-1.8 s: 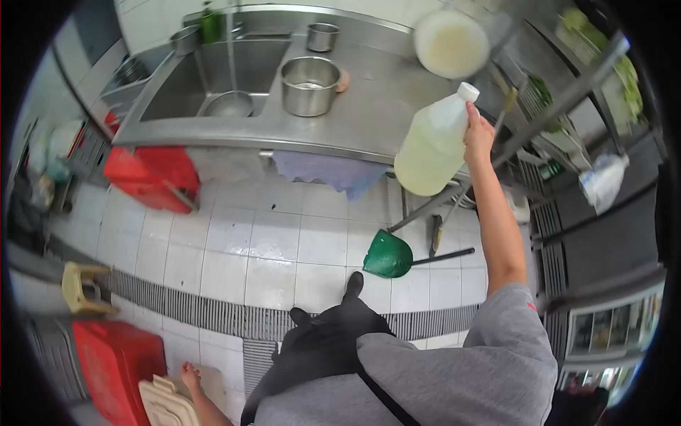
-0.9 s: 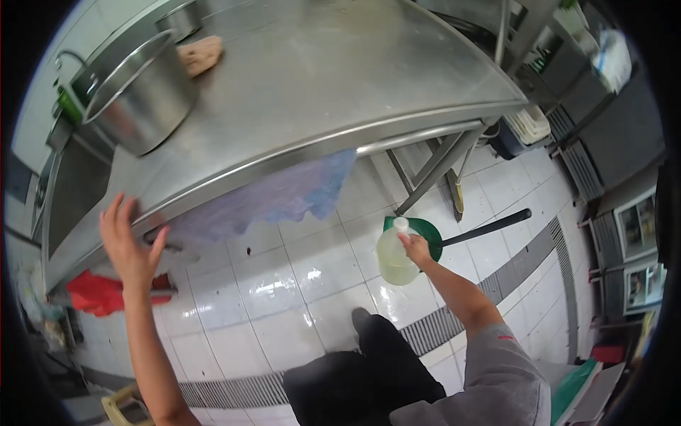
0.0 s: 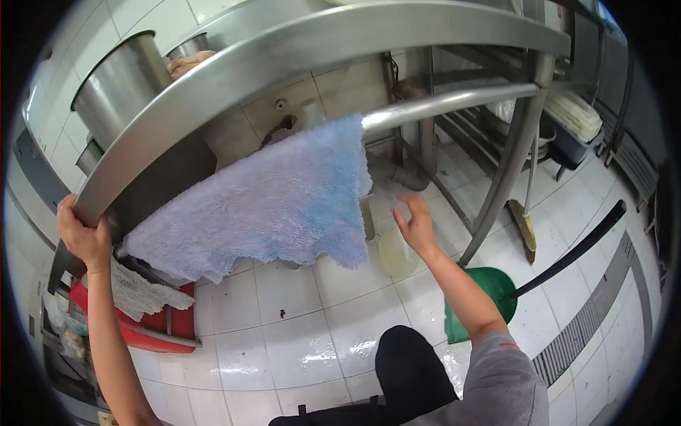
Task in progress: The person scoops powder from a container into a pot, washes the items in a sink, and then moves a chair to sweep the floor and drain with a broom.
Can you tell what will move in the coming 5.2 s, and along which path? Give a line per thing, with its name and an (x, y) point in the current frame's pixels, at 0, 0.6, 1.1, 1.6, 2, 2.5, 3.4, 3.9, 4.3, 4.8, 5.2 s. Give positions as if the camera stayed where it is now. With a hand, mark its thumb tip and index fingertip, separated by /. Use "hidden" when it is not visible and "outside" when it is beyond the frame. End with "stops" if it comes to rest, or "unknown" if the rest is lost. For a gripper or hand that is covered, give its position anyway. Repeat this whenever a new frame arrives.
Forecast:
purple-blue towel: (266, 206) (404, 154) (463, 137) (463, 137) (463, 137) (463, 137) (463, 137) (463, 137) hidden hidden hidden
white plastic powder tub: hidden (250, 201) (250, 201) (257, 198) (261, 213) (233, 319) hidden hidden hidden (108, 19) outside
yellow round lid: hidden (241, 184) (241, 184) (243, 185) (244, 193) (203, 283) hidden hidden hidden hidden hidden
left hand: (93, 206)/(78, 196) (96, 208)/(76, 195) (88, 208)/(72, 203) (86, 206)/(77, 202) (88, 206)/(75, 200) (123, 272)/(82, 254) unknown
right hand: (393, 215)/(401, 199) (519, 84)/(514, 75) (320, 286)/(301, 283) (249, 197)/(250, 170) (255, 209)/(262, 189) (252, 309)/(253, 277) unknown

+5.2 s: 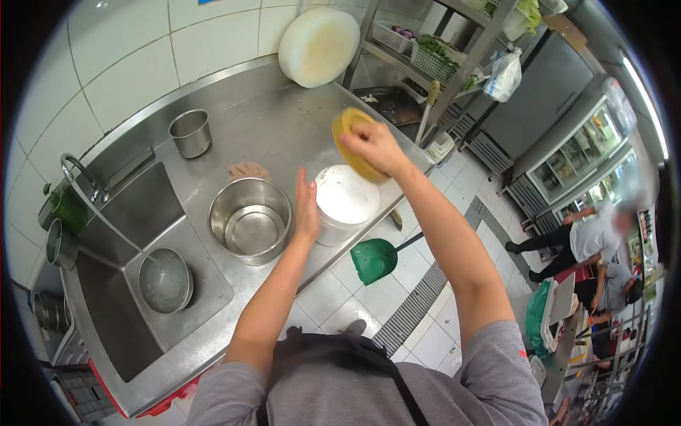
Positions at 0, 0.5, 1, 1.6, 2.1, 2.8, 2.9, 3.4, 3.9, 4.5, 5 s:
yellow round lid: (362, 145) (220, 165) (182, 227) (171, 229) (154, 250) (176, 217) (177, 216) (160, 223) (135, 261) (151, 233) (167, 223)
left hand: (308, 180)/(304, 167) (196, 180)/(203, 172) (209, 227)/(220, 207) (199, 232)/(202, 220) (181, 246)/(185, 244) (199, 218)/(213, 203) (198, 218)/(212, 204) (184, 224)/(195, 223) (157, 260)/(162, 247) (171, 256)/(176, 242) (165, 252)/(167, 242)
right hand: (341, 143)/(356, 150) (334, 193)/(340, 191) (318, 185)/(323, 189) (337, 161)/(331, 162) (258, 199)/(261, 204) (328, 189)/(331, 190) (325, 186)/(330, 188) (331, 161)/(329, 165) (261, 197)/(268, 196) (327, 181)/(333, 181) (343, 166)/(335, 169)

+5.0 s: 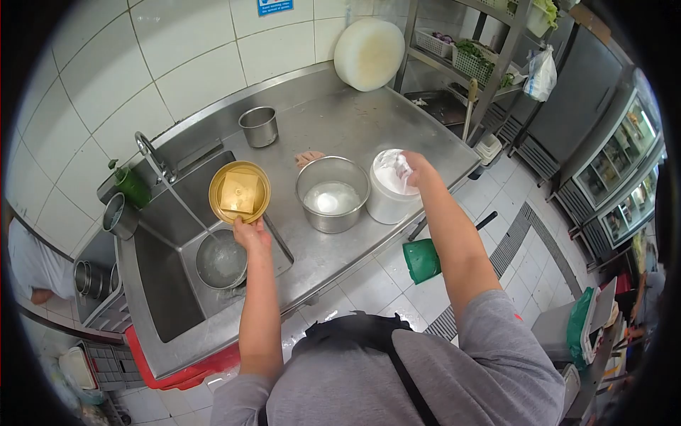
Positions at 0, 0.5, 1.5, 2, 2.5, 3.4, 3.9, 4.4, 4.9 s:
yellow round lid: (239, 193) (237, 187) (401, 171) stops
large steel pot: (333, 194) (333, 194) (333, 194) (269, 196) (165, 200) (166, 194) (169, 197) stops
left hand: (237, 215)/(238, 208) (215, 189)/(222, 183) (368, 154)/(351, 143) (247, 208)/(246, 205) (152, 212)/(153, 209) (148, 210)/(151, 207) (149, 214)/(151, 211) (151, 215)/(151, 212) (155, 213)/(154, 212)
right hand: (397, 151)/(391, 155) (316, 183)/(322, 183) (330, 201)/(331, 201) (266, 191)/(272, 191) (150, 176)/(150, 181) (179, 217)/(178, 214) (178, 224)/(177, 221) (183, 228)/(185, 227) (155, 173)/(158, 178)

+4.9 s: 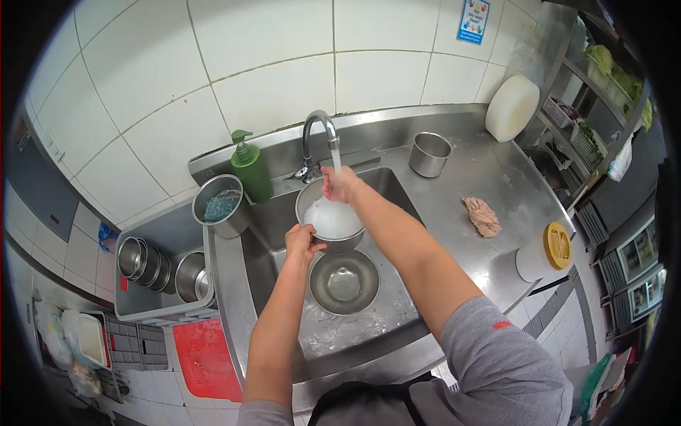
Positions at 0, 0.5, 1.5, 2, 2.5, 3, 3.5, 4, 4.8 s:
white plastic powder tub: (538, 257) (538, 257) (538, 257) (539, 260) (534, 258) (540, 270) (559, 342) (512, 340) (431, 283)
yellow round lid: (558, 245) (558, 245) (558, 245) (556, 247) (554, 246) (554, 258) (573, 327) (524, 337) hidden
large steel pot: (332, 215) (342, 211) (450, 202) stops
chrome faucet lever: (299, 175) (299, 175) (299, 175) (299, 175) (299, 175) (299, 175) (281, 170) (300, 172) (300, 172)
left hand: (315, 227)/(310, 225) (323, 227)/(319, 226) (442, 215)/(438, 213) (454, 209)/(450, 209) (359, 206)/(353, 206) (311, 183)/(311, 188) (274, 161)/(269, 161) (457, 253)/(441, 245) (459, 250)/(440, 242)
right hand: (318, 172)/(321, 181) (321, 164)/(323, 173) (552, 210)/(550, 202) (557, 232)/(555, 223) (566, 248)/(559, 251) (570, 260)/(565, 263) (587, 329)/(583, 333) (537, 340)/(536, 342) (441, 265)/(442, 267)

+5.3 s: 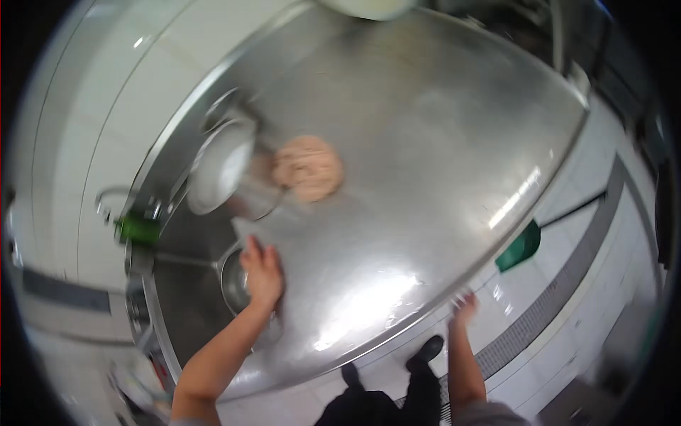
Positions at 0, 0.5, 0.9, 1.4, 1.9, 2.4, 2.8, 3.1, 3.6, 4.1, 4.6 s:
left hand: (271, 250)/(250, 238) (177, 253)/(166, 243) (155, 218)/(157, 218) (178, 235)/(197, 226) (188, 245)/(197, 242) (193, 237)/(193, 236) (185, 229)/(191, 228) (180, 241)/(187, 235) (180, 243)/(181, 241) (163, 246)/(173, 236) (217, 282)/(217, 278)
right hand: (470, 296)/(470, 291) (158, 254)/(162, 253) (156, 251)/(160, 253) (183, 222)/(190, 222) (196, 252)/(205, 251) (183, 248)/(189, 247) (167, 242)/(180, 230) (194, 250)/(199, 247) (175, 263)/(181, 259) (184, 239)/(194, 237) (217, 357)/(206, 340)

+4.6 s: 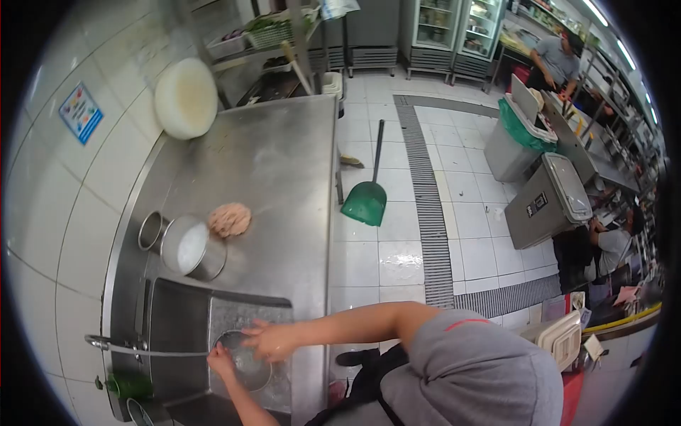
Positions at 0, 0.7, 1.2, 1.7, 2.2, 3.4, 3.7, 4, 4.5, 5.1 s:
green long-handled dustpan: (364, 203) (364, 203) (364, 203) (365, 206) (373, 208) (478, 245) (474, 258) (468, 258) stops
left hand: (224, 346)/(222, 346) (414, 182)/(408, 174) (408, 101)/(400, 95) (384, 128)/(376, 129) (405, 141)/(401, 142) (520, 208)/(518, 207) (525, 236)/(524, 233) (519, 223)/(514, 221) (458, 164)/(455, 166) (344, 120)/(341, 118)
right hand: (273, 359)/(256, 357) (523, 276)/(523, 273) (518, 230)/(520, 236) (508, 234)/(507, 240) (506, 224)/(506, 229) (507, 303)/(504, 307) (505, 315)/(501, 319) (510, 311)/(507, 315) (526, 276)/(526, 281) (507, 192)/(508, 192)

